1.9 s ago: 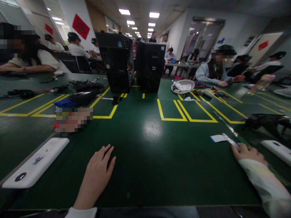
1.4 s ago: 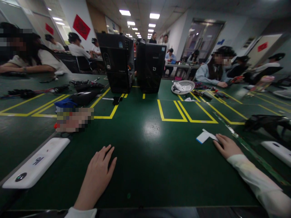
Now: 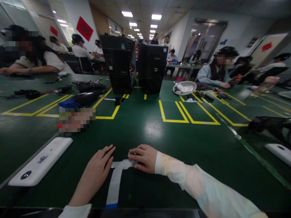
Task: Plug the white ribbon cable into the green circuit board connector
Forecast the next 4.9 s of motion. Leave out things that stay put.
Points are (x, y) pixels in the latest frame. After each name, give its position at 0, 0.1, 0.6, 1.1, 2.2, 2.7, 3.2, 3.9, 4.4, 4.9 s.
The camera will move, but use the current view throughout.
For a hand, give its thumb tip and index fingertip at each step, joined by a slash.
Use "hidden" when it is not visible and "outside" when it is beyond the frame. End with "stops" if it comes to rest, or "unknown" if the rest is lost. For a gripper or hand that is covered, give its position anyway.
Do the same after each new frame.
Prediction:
white ribbon cable: (118, 173) (118, 173) (118, 173) (118, 173) (118, 173) (118, 173) (118, 173) (133, 161) (147, 161) (149, 157)
long green circuit board: (237, 136) (237, 136) (237, 136) (236, 135) (190, 140) (146, 135) (140, 136) (141, 136) stops
left hand: (113, 158)/(115, 147) (113, 158)/(115, 147) (113, 159)/(114, 147) (113, 158)/(114, 147) (113, 158)/(114, 147) (113, 158)/(114, 148) (114, 158)/(115, 148) (130, 172)/(137, 159) (156, 165)/(159, 152) (158, 157)/(160, 147)
right hand: (134, 169)/(128, 157) (134, 169)/(128, 157) (186, 126)/(188, 120) (224, 132)/(234, 134) (194, 154)/(189, 143) (149, 151)/(146, 138) (151, 149)/(147, 139) (164, 147)/(160, 139) stops

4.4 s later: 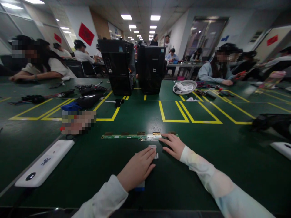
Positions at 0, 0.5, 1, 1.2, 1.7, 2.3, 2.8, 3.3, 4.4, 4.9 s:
white ribbon cable: (146, 162) (149, 157) (149, 157) (149, 157) (149, 157) (149, 157) (145, 156) (145, 156) (206, 174) hidden
long green circuit board: (140, 137) (140, 136) (140, 136) (140, 136) (140, 136) (141, 136) (142, 137) (140, 137) (202, 152) hidden
left hand: (155, 166)/(158, 153) (158, 158)/(160, 148) (157, 156)/(159, 147) (156, 156)/(159, 146) (157, 155)/(159, 146) (157, 153)/(160, 146) (123, 157)/(126, 147) (103, 157)/(104, 148) stops
right hand: (163, 147)/(159, 140) (163, 148)/(159, 140) (163, 149)/(159, 140) (163, 151)/(159, 140) (163, 151)/(159, 140) (163, 151)/(159, 140) (163, 150)/(159, 139) (161, 154)/(155, 145) (226, 186)/(217, 167) unknown

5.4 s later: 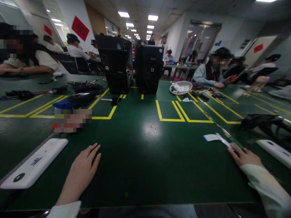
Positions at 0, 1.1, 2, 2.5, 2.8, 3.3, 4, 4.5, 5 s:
white ribbon cable: hidden (218, 133) (136, 148) (121, 168) (120, 170) stops
long green circuit board: hidden (228, 132) (228, 132) (228, 132) (228, 132) (228, 132) (226, 131) (212, 141) (187, 136)

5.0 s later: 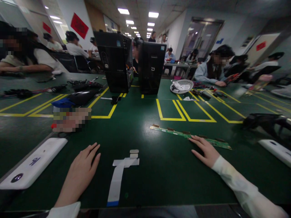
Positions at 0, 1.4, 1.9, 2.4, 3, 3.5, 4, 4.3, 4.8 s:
white ribbon cable: (119, 170) (119, 170) (119, 170) (129, 163) (138, 153) (138, 152) (137, 151) (137, 152) (137, 157)
long green circuit board: (188, 136) (133, 135) stops
left hand: (100, 155)/(99, 146) (100, 155)/(99, 145) (104, 156)/(104, 145) (139, 168)/(145, 155) (154, 161)/(152, 147) (155, 161)/(151, 147) (154, 158)/(152, 146) (154, 157)/(152, 145) (120, 156)/(122, 145)
right hand: (193, 150)/(189, 139) (153, 142)/(150, 135) (157, 150)/(153, 139) stops

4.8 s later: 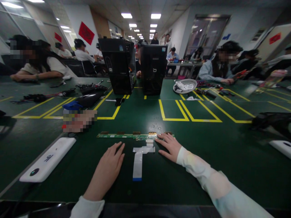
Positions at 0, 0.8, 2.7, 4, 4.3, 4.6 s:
white ribbon cable: (139, 156) (140, 156) hidden (157, 135) (129, 152) (122, 165)
long green circuit board: (136, 136) (134, 137) hidden (236, 133) stops
left hand: (123, 155)/(125, 145) (110, 155)/(110, 145) stops
right hand: (159, 151)/(155, 140) (153, 157)/(147, 145) unknown

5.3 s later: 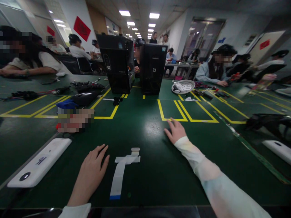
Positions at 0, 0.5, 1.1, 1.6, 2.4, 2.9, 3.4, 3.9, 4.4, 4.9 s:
white ribbon cable: (121, 167) (121, 167) (121, 167) (121, 167) (121, 167) (121, 167) (121, 167) (121, 167) (125, 161) (140, 155)
long green circuit board: (236, 134) (237, 135) (230, 141) (227, 143) (171, 139) (137, 137) stops
left hand: (109, 157)/(107, 146) (109, 156)/(107, 147) (109, 156)/(106, 147) (108, 157)/(106, 147) (109, 156)/(107, 147) (109, 157)/(107, 147) (109, 157)/(107, 146) (109, 157)/(109, 146) (136, 166)/(142, 157) (154, 163)/(155, 150)
right hand: (166, 130)/(167, 121) (228, 130)/(239, 134) (227, 147)/(228, 143) (254, 159)/(264, 159) (197, 144)/(196, 136) (154, 147)/(161, 135) (160, 142)/(156, 134) (161, 147)/(156, 140) (158, 152)/(154, 141) (158, 151)/(154, 140)

